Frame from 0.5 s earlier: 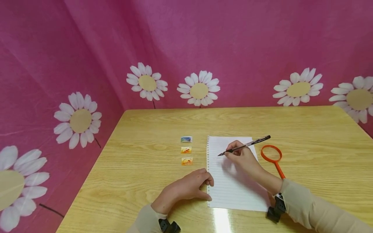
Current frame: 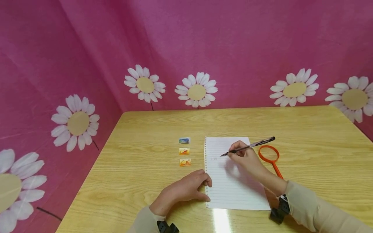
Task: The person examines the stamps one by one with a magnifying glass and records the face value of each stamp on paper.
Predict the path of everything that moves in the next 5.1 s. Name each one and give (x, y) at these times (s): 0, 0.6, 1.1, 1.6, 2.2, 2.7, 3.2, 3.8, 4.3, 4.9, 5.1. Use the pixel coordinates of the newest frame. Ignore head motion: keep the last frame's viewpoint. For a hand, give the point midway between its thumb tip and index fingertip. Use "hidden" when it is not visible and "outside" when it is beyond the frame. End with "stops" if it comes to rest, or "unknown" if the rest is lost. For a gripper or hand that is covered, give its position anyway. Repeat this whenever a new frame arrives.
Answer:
black ballpoint pen: (248, 147) (260, 149) (273, 149) (288, 150) (311, 151) (328, 152) (331, 153) (324, 158) (307, 161) (299, 164) (298, 164)
right hand: (229, 151) (239, 152) (250, 151) (263, 150) (281, 150) (295, 149) (299, 149) (300, 146) (304, 145) (289, 147) (287, 149)

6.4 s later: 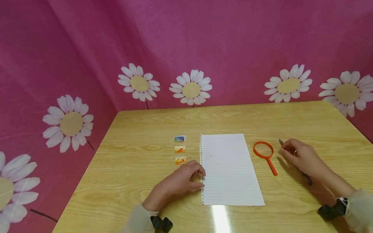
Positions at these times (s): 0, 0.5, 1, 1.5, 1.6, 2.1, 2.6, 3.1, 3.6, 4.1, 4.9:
orange magnifying glass: (266, 156) (266, 156) (266, 156) (266, 156) (266, 156) (267, 157) (266, 156) (267, 155) (268, 154) (268, 148) (259, 149)
left hand: (205, 179) (191, 160) (181, 151) stops
right hand: (279, 149) (273, 153) (271, 161) (270, 166) (270, 166) (269, 166) (269, 165) (273, 163) (276, 161) (277, 155) (271, 155)

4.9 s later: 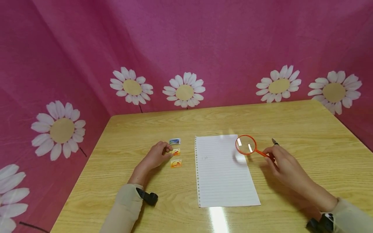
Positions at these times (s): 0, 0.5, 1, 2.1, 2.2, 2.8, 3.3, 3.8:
orange magnifying glass: (253, 149) (243, 149) (235, 150) (217, 151) (215, 151) (203, 152) (191, 153) (187, 153)
right hand: (264, 154) (254, 153) (247, 154) (229, 153) (227, 153) (216, 151) (204, 152) (200, 152)

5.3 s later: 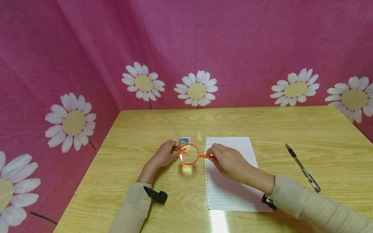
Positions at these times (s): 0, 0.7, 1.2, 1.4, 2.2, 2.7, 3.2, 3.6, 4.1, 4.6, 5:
orange magnifying glass: (197, 155) (204, 154) (209, 154) (213, 153) (225, 151) (235, 152) (245, 152) (253, 152) (265, 153) (276, 154) (277, 155)
right hand: (211, 155) (218, 154) (223, 154) (226, 154) (239, 153) (248, 154) (259, 155) (266, 156) (278, 158) (288, 159) (289, 159)

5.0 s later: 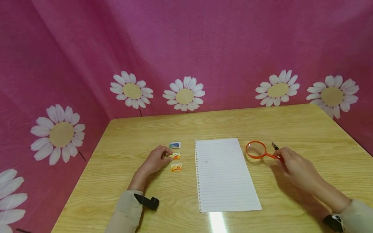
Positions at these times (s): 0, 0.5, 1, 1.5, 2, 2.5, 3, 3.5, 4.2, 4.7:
orange magnifying glass: (263, 153) (265, 154) (266, 157) (262, 159) stops
left hand: (175, 155) (175, 155) (175, 155) (175, 155) (175, 155) (175, 155) (178, 156) (188, 169) (198, 188) (201, 197)
right hand: (274, 156) (274, 157) (271, 161) (270, 169) (266, 173) (265, 171) (270, 163) (274, 156) (274, 148) (275, 148)

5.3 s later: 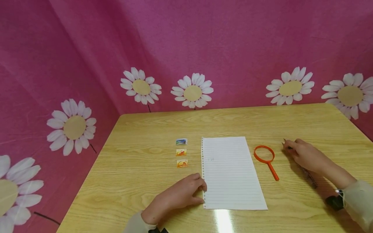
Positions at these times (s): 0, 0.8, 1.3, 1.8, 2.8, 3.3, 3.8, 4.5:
black ballpoint pen: (300, 164) (295, 162) (320, 133) (306, 138) (257, 146) (247, 145) (243, 144) (242, 145)
right hand: (284, 149) (290, 150) (293, 138) (282, 144) (242, 153) (233, 153) (230, 151) (229, 152)

